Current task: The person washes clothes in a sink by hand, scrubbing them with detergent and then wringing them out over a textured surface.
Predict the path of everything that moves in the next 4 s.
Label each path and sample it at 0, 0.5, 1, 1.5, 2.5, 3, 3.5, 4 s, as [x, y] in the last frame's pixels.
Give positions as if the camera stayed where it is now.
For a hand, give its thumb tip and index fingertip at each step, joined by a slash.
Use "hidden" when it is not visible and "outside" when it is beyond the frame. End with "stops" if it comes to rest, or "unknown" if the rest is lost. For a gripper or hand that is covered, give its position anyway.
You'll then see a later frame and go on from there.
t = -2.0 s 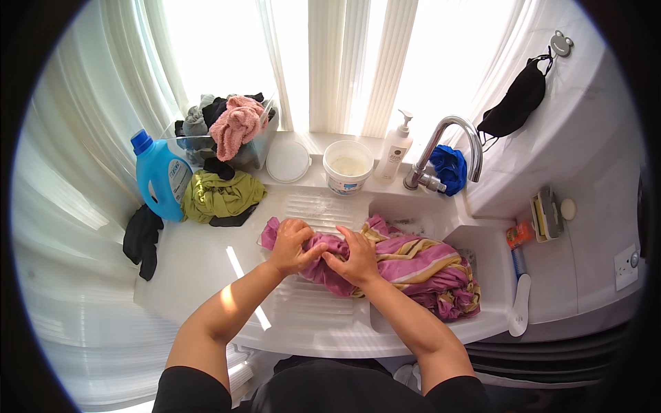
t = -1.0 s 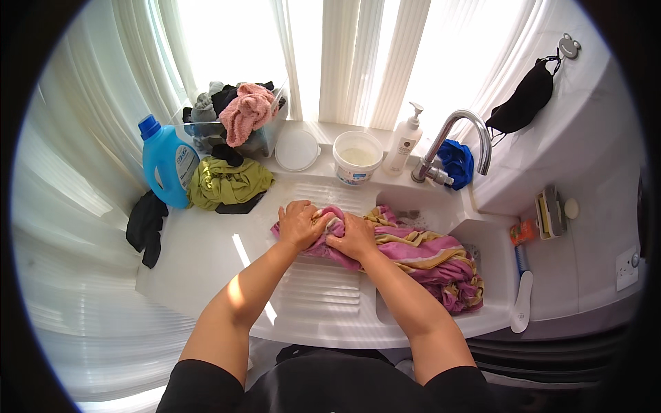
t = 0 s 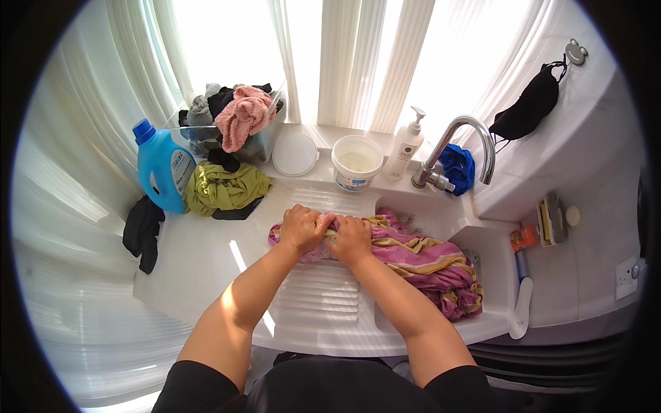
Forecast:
pink and yellow striped cloth: [395, 252] [396, 271] [399, 276] [401, 273] [401, 277] [397, 268] [394, 267] [399, 262]
left hand: [331, 223]/[319, 224] [325, 264]/[318, 263] [337, 289]/[323, 277] [335, 295]/[322, 279] [341, 305]/[334, 280] [338, 277]/[327, 253] [335, 272]/[328, 255] [332, 238]/[324, 220]
right hand: [326, 240]/[335, 224] [329, 279]/[335, 261] [329, 294]/[334, 271] [326, 301]/[332, 275] [335, 310]/[339, 280] [329, 280]/[334, 254] [328, 286]/[333, 259] [325, 250]/[338, 230]

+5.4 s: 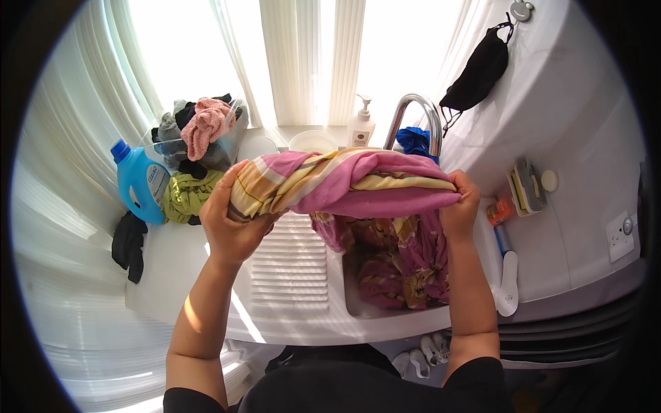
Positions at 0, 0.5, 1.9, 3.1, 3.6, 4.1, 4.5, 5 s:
pink and yellow striped cloth: [367, 196] [339, 241] [307, 253] [303, 261] [303, 265] [300, 248] [302, 246] [305, 265]
left hand: [281, 208]/[244, 165] [261, 253]/[243, 221] [303, 262]/[292, 243] [304, 285]/[294, 269] [303, 284]/[296, 253] [293, 232]/[288, 224] [289, 219]/[288, 221] [316, 282]/[301, 262]
right hand: [429, 184]/[437, 189] [371, 250]/[365, 236] [307, 268]/[312, 230] [310, 292]/[311, 259] [312, 298]/[314, 249] [293, 253]/[299, 230] [296, 232]/[310, 225] [307, 295]/[312, 259]

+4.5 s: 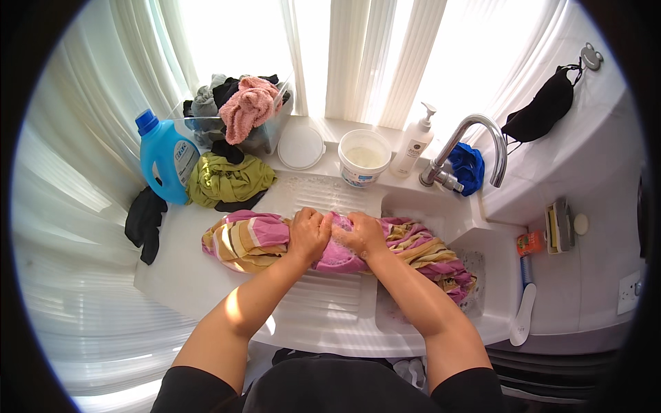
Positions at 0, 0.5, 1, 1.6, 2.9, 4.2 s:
pink and yellow striped cloth: [337, 250] [339, 271] [338, 264] [339, 253] [330, 246] [311, 252]
left hand: [328, 220]/[325, 222] [349, 291]/[335, 267] [340, 258]/[332, 262] [300, 217]/[308, 222] [280, 271]/[280, 237] [331, 228]/[318, 219]
right hand: [333, 235]/[347, 228] [335, 301]/[346, 266] [338, 283]/[346, 262] [362, 237]/[371, 209] [390, 261]/[389, 243] [336, 235]/[352, 210]

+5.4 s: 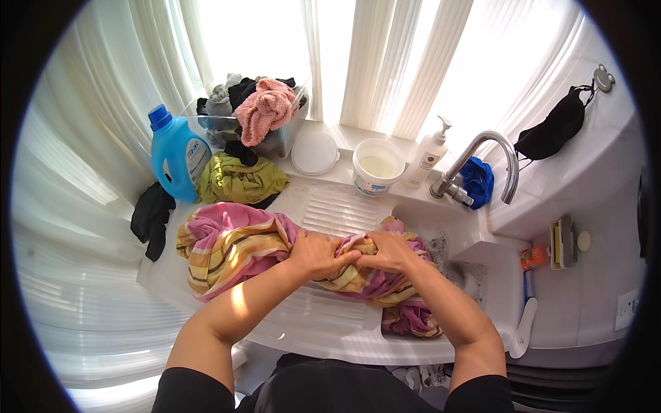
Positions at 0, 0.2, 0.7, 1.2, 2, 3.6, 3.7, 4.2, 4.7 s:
pink and yellow striped cloth: [299, 253] [320, 274] [326, 294] [335, 278] [326, 269] [320, 261] [321, 268] [323, 248] [321, 252]
left hand: [351, 257]/[337, 240] [337, 288]/[329, 276] [344, 316]/[337, 296] [348, 300]/[346, 273] [353, 264]/[342, 269] [327, 222]/[317, 229] [315, 256]/[305, 229] [300, 222]/[291, 228] [307, 223]/[296, 232]
right hand: [352, 262]/[363, 237] [346, 295]/[357, 268] [349, 330]/[351, 296] [347, 313]/[357, 281] [345, 296]/[356, 268] [377, 232]/[382, 226] [393, 245]/[403, 234] [384, 234]/[382, 219] [348, 255]/[357, 235]

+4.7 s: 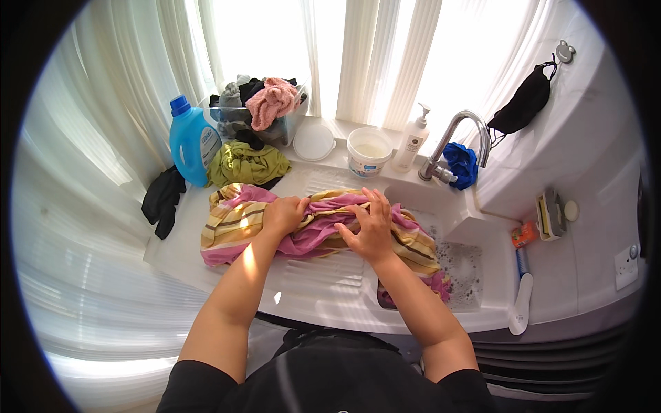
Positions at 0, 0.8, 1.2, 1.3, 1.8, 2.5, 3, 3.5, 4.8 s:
pink and yellow striped cloth: [320, 223] [327, 223] [337, 223] [338, 223] [347, 224] [350, 217] [337, 213] [343, 215] [346, 216]
left hand: [308, 199]/[298, 209] [304, 201]/[294, 213] [302, 202]/[290, 212] [303, 202]/[294, 207] [337, 246]/[351, 197] [287, 190]/[285, 192] [341, 255]/[341, 239] [341, 233]/[340, 227] [339, 223]/[331, 231]
right hand: [344, 222]/[351, 204] [406, 200]/[406, 199] [451, 277]/[452, 276] [451, 272]/[452, 271] [390, 260]/[406, 214] [430, 201]/[444, 198] [356, 250]/[366, 247] [405, 250]/[405, 250] [444, 246]/[442, 247]

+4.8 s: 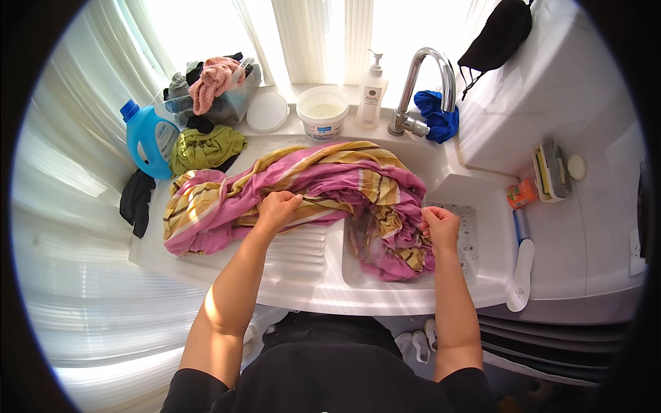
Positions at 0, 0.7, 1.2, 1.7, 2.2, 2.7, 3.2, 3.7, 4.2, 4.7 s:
pink and yellow striped cloth: [310, 186] [297, 190] [293, 189] [273, 196] [284, 216] [282, 221] [280, 223] [286, 215] [284, 206] [289, 200]
left hand: [301, 195]/[297, 203] [315, 258]/[314, 235] [254, 208]/[248, 182] [259, 186]/[247, 157] [306, 239]/[297, 223] [298, 242]/[290, 226] [293, 238]/[288, 226] [299, 217]/[292, 206] [293, 196]/[290, 192] [296, 175]/[286, 166]
right hand: [426, 211]/[424, 212] [401, 202]/[411, 164] [378, 172]/[385, 162] [323, 191]/[347, 160] [301, 258]/[308, 220] [294, 254]/[301, 221] [294, 260]/[292, 226] [297, 241]/[300, 208] [296, 208]/[306, 195] [299, 185]/[310, 178]

